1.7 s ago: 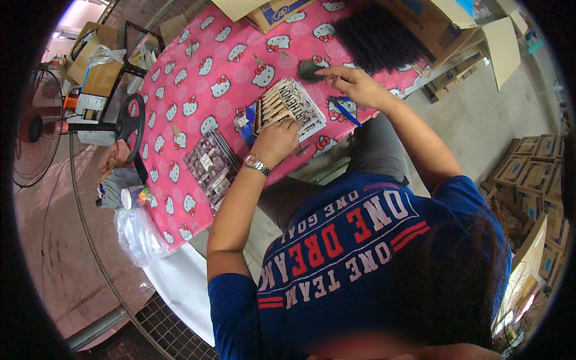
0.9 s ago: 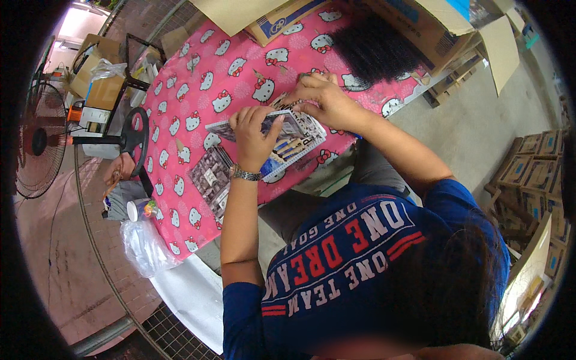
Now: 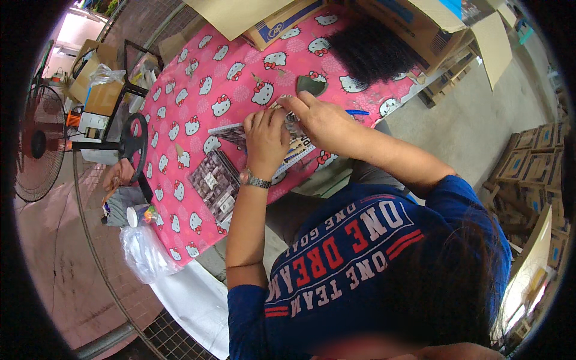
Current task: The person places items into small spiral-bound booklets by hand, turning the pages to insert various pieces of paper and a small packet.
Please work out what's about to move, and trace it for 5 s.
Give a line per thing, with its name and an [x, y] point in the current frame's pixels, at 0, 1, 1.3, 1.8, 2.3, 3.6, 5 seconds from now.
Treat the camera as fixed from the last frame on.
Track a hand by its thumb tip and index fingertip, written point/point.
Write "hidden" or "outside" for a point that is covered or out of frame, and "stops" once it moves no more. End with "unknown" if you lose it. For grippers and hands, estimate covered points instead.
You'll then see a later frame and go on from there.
Parthenon-cover notebook: [239, 134] [267, 131] [272, 131] [274, 129] [271, 132] [276, 132] [287, 133]
dark green rubber pad: [311, 85] [316, 107] [300, 116] [306, 107] [282, 112] [261, 116] [266, 115]
black spiral coil: [286, 112] [313, 131] [303, 130] [304, 131] [296, 127] [285, 127] [287, 125]
left hand: [283, 128]/[285, 111] [298, 135]/[282, 123] [299, 137]/[281, 120] [297, 135]/[278, 118] [273, 131]/[259, 119] [252, 128]/[246, 115] [261, 132]/[252, 124]
right hand: [293, 121]/[284, 99] [337, 102]/[303, 106] [317, 113]/[294, 111] [316, 102]/[291, 101] [297, 106]/[274, 111] [281, 107]/[266, 111] [276, 118]/[264, 115]

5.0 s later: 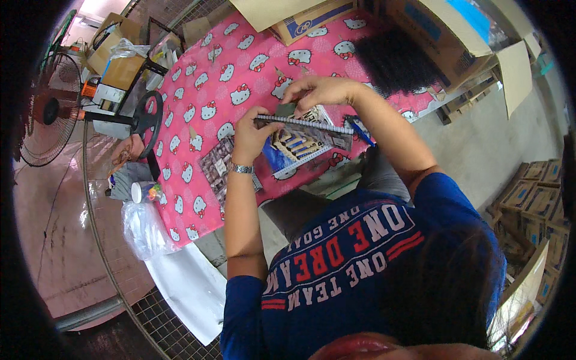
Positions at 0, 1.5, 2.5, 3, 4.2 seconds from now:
Parthenon-cover notebook: [304, 131] [273, 112] [232, 172] stops
Parthenon-cover notebook: [297, 147] [297, 147] [297, 147] [306, 127] [309, 110]
dark green rubber pad: [287, 111] [339, 87] stops
blue-handled pliers: [359, 130] [289, 148] [370, 128] stops
black spiral coil: [304, 123] [251, 110] [252, 156] stops
left hand: [279, 126]/[271, 118] [244, 144]/[237, 136] [220, 206]/[213, 203] [318, 158]/[318, 141] [306, 116]/[300, 110]
right hand: [297, 115]/[285, 111] [293, 159]/[285, 141] [388, 57]/[390, 51] [385, 55]/[386, 51] [327, 105]/[321, 100]

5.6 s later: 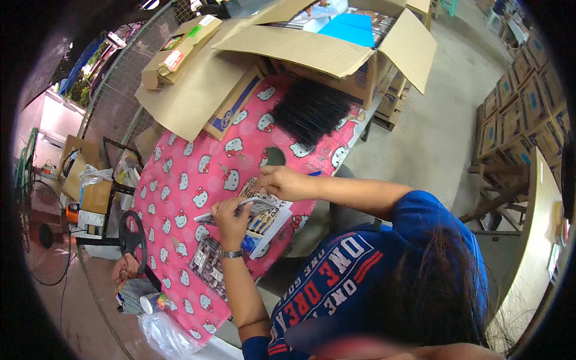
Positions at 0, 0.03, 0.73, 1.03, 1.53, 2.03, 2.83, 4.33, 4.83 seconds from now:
Parthenon-cover notebook: [236, 212] [237, 212] [233, 212] [230, 214] [239, 218] [245, 211] [246, 212] [254, 210] [256, 209]
dark green rubber pad: [275, 157] [275, 157] [275, 157] [275, 157] [267, 165] [270, 198] [261, 197] [242, 197] [237, 202]
black spiral coil: [255, 193] [256, 193] [260, 194] [252, 198] [266, 209] [275, 208] [275, 205] [266, 206] [269, 202]
left hand: [250, 204]/[244, 200] [250, 205]/[244, 200] [252, 201]/[247, 191] [252, 204]/[247, 196] [256, 214]/[244, 210] [261, 209]/[249, 207] [267, 211]/[251, 206] [254, 213]/[237, 210] [250, 213]/[235, 209]
right hand: [265, 192]/[255, 191] [266, 192]/[255, 191] [259, 197]/[253, 186] [256, 200]/[244, 186] [273, 179]/[261, 162] [265, 203]/[263, 205] [268, 205]/[261, 200] [243, 200]/[245, 201] [241, 207]/[239, 208]

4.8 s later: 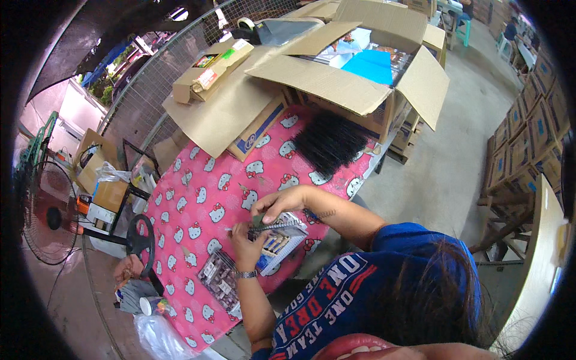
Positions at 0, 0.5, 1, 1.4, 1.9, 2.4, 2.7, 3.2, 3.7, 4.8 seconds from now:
Parthenon-cover notebook: [270, 230] [276, 229] [279, 233] [278, 231] [264, 214] [265, 221] [265, 223] [259, 217] [218, 272] [228, 278]
dark green rubber pad: [259, 220] [255, 218] [252, 224] [248, 224] [287, 182] [282, 188] stops
blue-handled pliers: [311, 216] [311, 216] [311, 216] [311, 216] [311, 216] [301, 216] [236, 263] [223, 265] [289, 225] [306, 214]
black spiral coil: [286, 224] [289, 220] [283, 228] [277, 226] [258, 206] [257, 210] [257, 210] [251, 210] [222, 264] [240, 268]
left hand: [267, 232]/[253, 227] [251, 233]/[241, 228] [254, 235]/[247, 231] [253, 233]/[245, 226] [241, 234]/[236, 231] [243, 235]/[238, 232] [242, 238]/[239, 235] [244, 241]/[243, 235] [191, 259]/[190, 253] [227, 266]/[211, 261]
right hand: [261, 225]/[259, 225] [256, 218]/[251, 222] [258, 230]/[254, 225] [253, 226]/[254, 229] [286, 191]/[286, 173] [324, 210]/[319, 194] [283, 248]/[268, 230] [266, 254]/[251, 237] [316, 217]/[308, 201] [336, 129]/[334, 120]

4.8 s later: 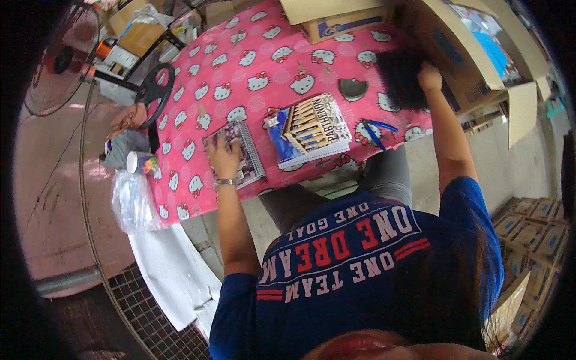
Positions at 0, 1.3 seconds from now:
Parthenon-cover notebook: [308, 129] [276, 120]
black spiral coil: [253, 149] [248, 137]
left hand: [241, 141]/[225, 129] [311, 115]/[314, 106]
right hand: [420, 72]/[422, 64] [336, 111]/[329, 101]

